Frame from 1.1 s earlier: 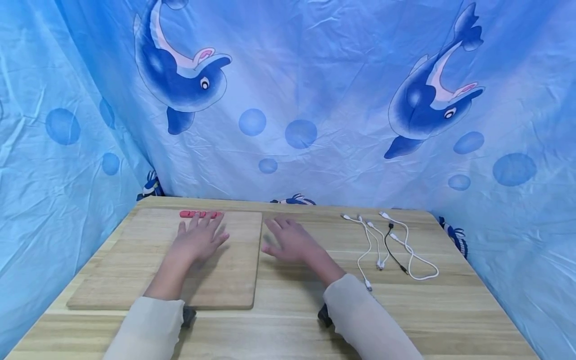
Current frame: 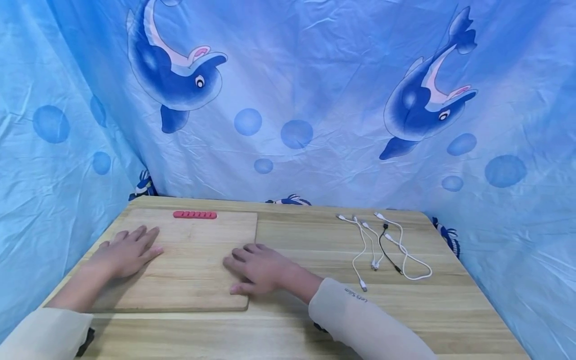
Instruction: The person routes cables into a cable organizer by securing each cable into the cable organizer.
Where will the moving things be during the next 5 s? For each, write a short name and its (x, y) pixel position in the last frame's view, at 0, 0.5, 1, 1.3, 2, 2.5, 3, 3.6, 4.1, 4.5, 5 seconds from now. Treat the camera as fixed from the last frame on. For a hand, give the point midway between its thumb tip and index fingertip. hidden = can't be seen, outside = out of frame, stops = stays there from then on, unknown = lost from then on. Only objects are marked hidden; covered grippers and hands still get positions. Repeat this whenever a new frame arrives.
wooden board with red cable organizer: (169, 258) (169, 257) (169, 258) (170, 257) (184, 258) (192, 257) (202, 257) (217, 256) (226, 257) (234, 257) (246, 257)
left hand: (150, 240) (142, 242) (143, 244) (146, 244) (157, 244) (166, 245) (175, 245) (189, 245) (196, 245) (205, 245) (216, 246)
right hand: (218, 278) (215, 286) (216, 287) (218, 287) (231, 286) (240, 286) (249, 284) (265, 281) (272, 281) (281, 281) (292, 282)

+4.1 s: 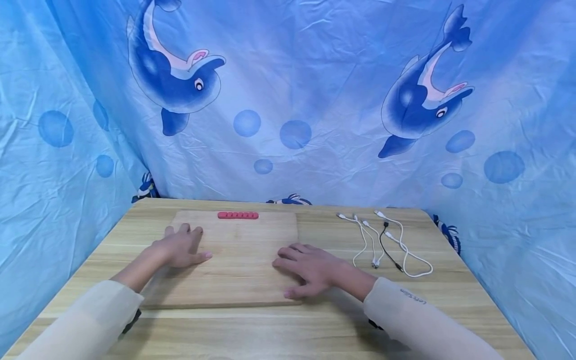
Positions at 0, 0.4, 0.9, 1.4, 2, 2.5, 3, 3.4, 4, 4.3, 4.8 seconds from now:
wooden board with red cable organizer: (227, 256) (235, 256) (247, 256) (258, 257) (268, 260) (272, 263) stops
left hand: (198, 245) (206, 245) (217, 246) (227, 246) (236, 250) (239, 255) stops
right hand: (273, 280) (281, 280) (293, 280) (303, 280) (315, 284) (320, 289) (321, 290) (325, 270) (326, 237) (323, 228) (331, 215)

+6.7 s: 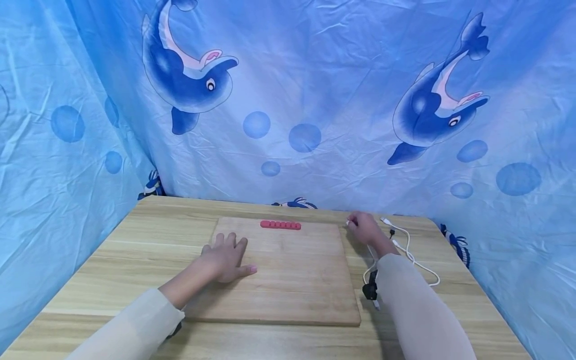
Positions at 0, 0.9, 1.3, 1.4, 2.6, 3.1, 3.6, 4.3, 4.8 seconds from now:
long white USB cable: (373, 261) (361, 253) (365, 252) (367, 251) (360, 228) (354, 219) (351, 216) hidden hidden
left hand: (244, 257) (268, 251) (295, 249) (300, 248) (342, 248) (343, 247) (342, 247) (328, 258) (312, 273)
right hand: (344, 224) (344, 206) (343, 201) (343, 200) (333, 183) (334, 174) (339, 167) (349, 164) (331, 180)

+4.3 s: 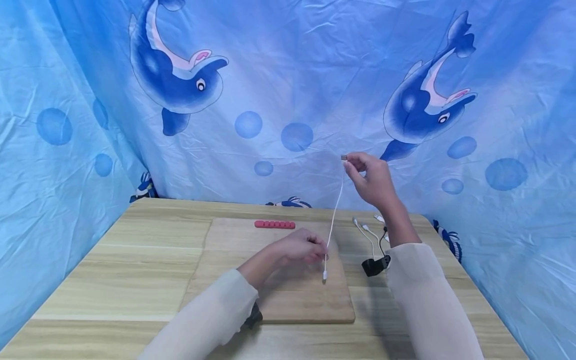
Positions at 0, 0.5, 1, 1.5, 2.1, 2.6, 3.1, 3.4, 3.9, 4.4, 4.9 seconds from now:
long white USB cable: (334, 217) (318, 238) (304, 249) (294, 259) (292, 264) (290, 267) stops
left hand: (322, 255) (307, 272) (297, 280) (288, 286) (285, 288) (283, 290) stops
right hand: (340, 162) (323, 178) (302, 189) (292, 202) (288, 212) (285, 217) (285, 219) (285, 218) (286, 219) (285, 218) (297, 215)

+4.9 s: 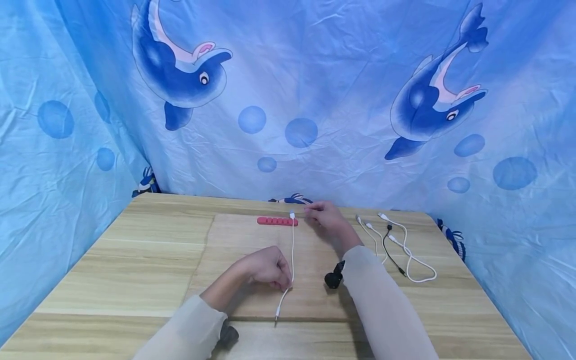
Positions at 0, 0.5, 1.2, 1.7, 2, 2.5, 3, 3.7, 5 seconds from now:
short white USB cable: (374, 240) (374, 240) (374, 240) (374, 244) (374, 244) (367, 240) (366, 236) (359, 225) (320, 223)
left hand: (282, 289) (283, 289) (284, 289) (284, 289) (283, 289) (283, 290) (284, 289) (285, 288) (294, 256)
right hand: (300, 212) (331, 202) (355, 215) (352, 219) (351, 219) (350, 213) (351, 204) (348, 196) (308, 191)

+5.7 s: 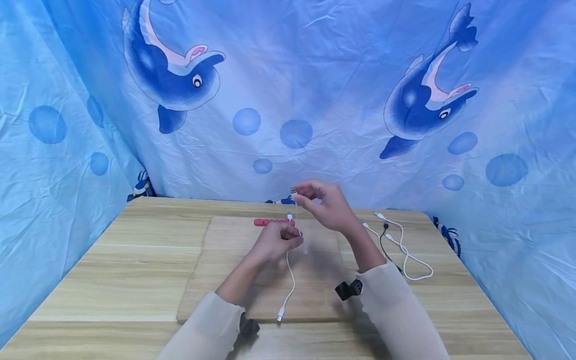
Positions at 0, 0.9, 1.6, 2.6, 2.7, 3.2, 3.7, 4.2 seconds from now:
short white USB cable: (300, 222) (287, 235) (283, 244) stops
left hand: (297, 240) (279, 254) (275, 260) stops
right hand: (288, 195) (285, 202) (281, 217) stops

